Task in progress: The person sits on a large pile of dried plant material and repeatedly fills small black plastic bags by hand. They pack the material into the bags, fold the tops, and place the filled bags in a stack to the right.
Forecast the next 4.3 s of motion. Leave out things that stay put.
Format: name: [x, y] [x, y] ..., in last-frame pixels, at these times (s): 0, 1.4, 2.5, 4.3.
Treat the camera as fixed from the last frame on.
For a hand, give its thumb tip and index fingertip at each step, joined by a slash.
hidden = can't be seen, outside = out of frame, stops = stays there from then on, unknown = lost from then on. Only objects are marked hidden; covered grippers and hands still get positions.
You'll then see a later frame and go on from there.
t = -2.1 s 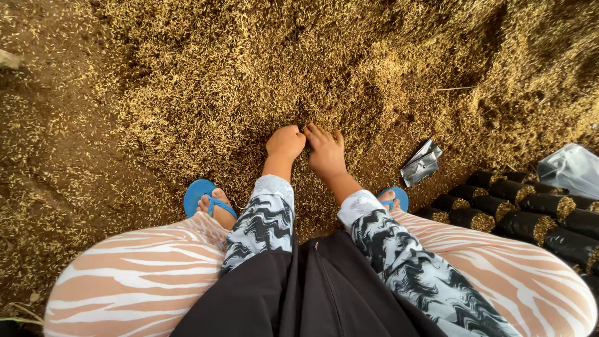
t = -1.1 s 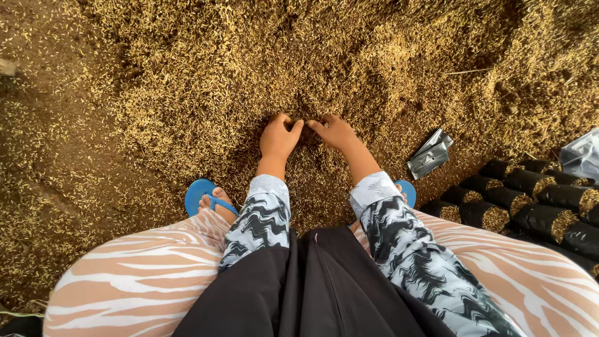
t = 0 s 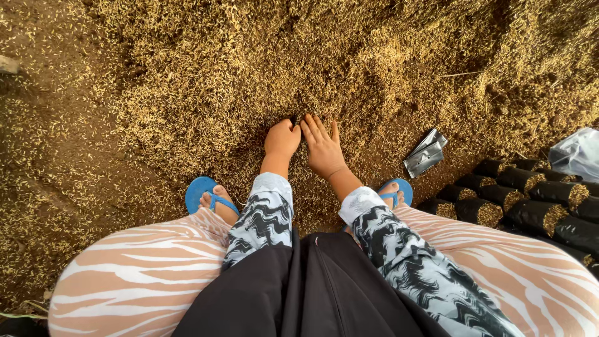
filled black plastic bag: [299, 126] [303, 126] [301, 130] outside
left hand: [297, 128]/[292, 135] [300, 133]/[294, 134] [300, 130]/[294, 133] [574, 214]/[574, 204]
right hand: [315, 147]/[305, 120] [315, 118]/[311, 112] [302, 148]/[298, 106] [591, 298]/outside

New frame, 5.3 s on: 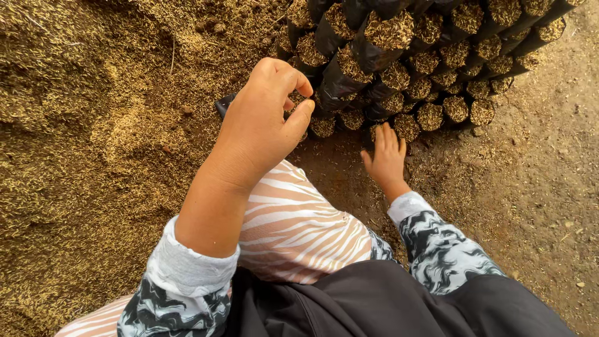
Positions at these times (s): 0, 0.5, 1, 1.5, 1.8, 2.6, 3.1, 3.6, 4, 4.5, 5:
stack of flat black plastic bags: [224, 106] [224, 106] [224, 106] [224, 106] [224, 106] [216, 60] stops
small black plastic bag: hidden hidden hidden hidden hidden hidden [163, 130] [133, 166] [109, 193] [110, 201] [131, 157]
left hand: [313, 105]/[306, 95] [304, 101]/[296, 91] [190, 102]/[187, 100] [162, 145]/[166, 149] [161, 142]/[163, 144] [163, 142]/[165, 143] [167, 143]/[170, 144] [142, 173]/[142, 172] [114, 197]/[118, 194] [112, 204]/[116, 199] [157, 188]/[149, 186]
right hand: [362, 152]/[381, 126] [356, 154]/[369, 130] [235, 26]/[223, 3] [148, 5]/[136, 13] [202, 39]/[209, 33] [233, 56]/[241, 47] [155, 133]/[151, 123] [128, 163]/[134, 158] [112, 183]/[114, 185] [112, 197]/[116, 196] [131, 156]/[131, 152]

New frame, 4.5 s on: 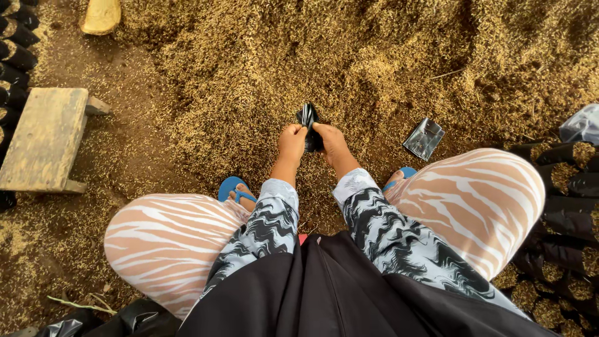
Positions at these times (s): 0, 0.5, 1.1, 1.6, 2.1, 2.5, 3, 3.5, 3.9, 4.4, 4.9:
small black plastic bag: [309, 124] [343, 122] [320, 112] [316, 103] [322, 103] [327, 102] [326, 101] [321, 102] [316, 110] [319, 99] [319, 103]
left hand: [306, 127]/[306, 128] [321, 148]/[316, 144] [312, 111]/[312, 111] [312, 102]/[315, 110] [314, 101]/[318, 104] [313, 99]/[316, 100] [315, 100]/[318, 99] [316, 103]/[319, 103] [316, 103]/[318, 105] [314, 104]/[309, 101] [311, 93]/[312, 101]
right hand: [318, 123]/[315, 126] [345, 122]/[344, 122] [320, 114]/[318, 116] [314, 111]/[318, 113] [327, 102]/[330, 98] [333, 98]/[337, 94] [331, 98]/[336, 93] [326, 98]/[324, 92] [323, 101]/[319, 105] [320, 108]/[322, 107] [321, 109]/[326, 107]

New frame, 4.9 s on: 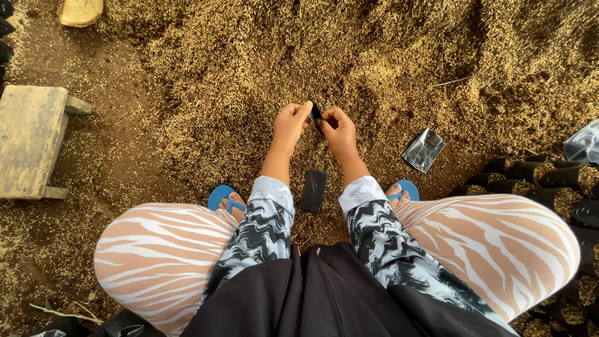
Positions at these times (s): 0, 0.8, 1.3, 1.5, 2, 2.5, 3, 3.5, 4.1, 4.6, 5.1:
small black plastic bag: [315, 115] [313, 114] [314, 114] [318, 110] [313, 128] [316, 126] [315, 126] [312, 118] [320, 121] [328, 127] [313, 121]
left hand: [308, 105]/[308, 113] [305, 110]/[304, 111] [305, 111]/[303, 114] [300, 112]/[298, 114] [306, 119]/[302, 119] [308, 122]/[305, 122] [303, 120]/[303, 118] [308, 128]/[307, 122] [306, 125]/[301, 123] [307, 112]/[301, 123] [291, 120]/[290, 121]
right hand: [318, 121]/[323, 120] [321, 121]/[322, 117] [323, 116]/[327, 109] [339, 115]/[339, 111] [320, 128]/[323, 122] [316, 127]/[319, 122] [322, 123]/[327, 117] [317, 121]/[324, 110] [323, 124]/[337, 117] [340, 123]/[336, 121] [334, 126]/[333, 124]

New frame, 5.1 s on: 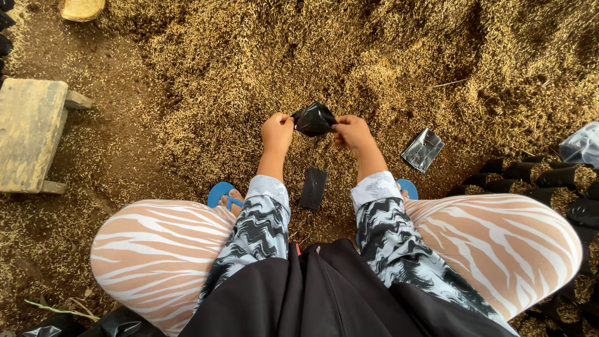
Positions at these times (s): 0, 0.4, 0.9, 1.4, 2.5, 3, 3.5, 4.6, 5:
small black plastic bag: [314, 120] [317, 121] [327, 122] [321, 123] [324, 125] [328, 114] [324, 116] [315, 125] [315, 128]
left hand: [292, 119]/[291, 120] [301, 118]/[299, 120] [310, 122]/[313, 114] [308, 108]/[303, 120] [306, 121]/[306, 123] [326, 121]/[318, 112] [319, 119]/[315, 114] [307, 122]/[306, 123] [305, 123]/[304, 124]
right hand: [334, 125]/[333, 123] [325, 103]/[331, 120] [341, 103]/[333, 109] [309, 143]/[315, 144] [346, 108]/[329, 110] [352, 95]/[317, 106] [338, 99]/[321, 110] [323, 105]/[335, 77] [330, 115]/[333, 97]

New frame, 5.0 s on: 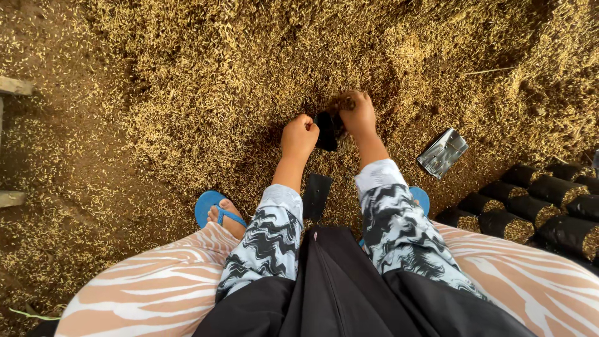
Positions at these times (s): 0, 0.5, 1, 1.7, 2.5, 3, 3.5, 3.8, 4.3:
left hand: [314, 126]/[312, 125] [311, 126]/[308, 122] [310, 124]/[308, 125] [309, 123]/[306, 125] [309, 136]/[305, 142] [308, 134]/[305, 143] [309, 136]/[305, 140] [311, 135]/[305, 144] [312, 134]/[308, 138]
right hand: [343, 113]/[347, 91] [328, 127]/[326, 105] [335, 130]/[338, 113] [344, 133]/[336, 114] [325, 130]/[330, 114] [365, 120]/[389, 103] [316, 97]/[320, 61] [333, 113]/[328, 96] [328, 127]/[325, 116]

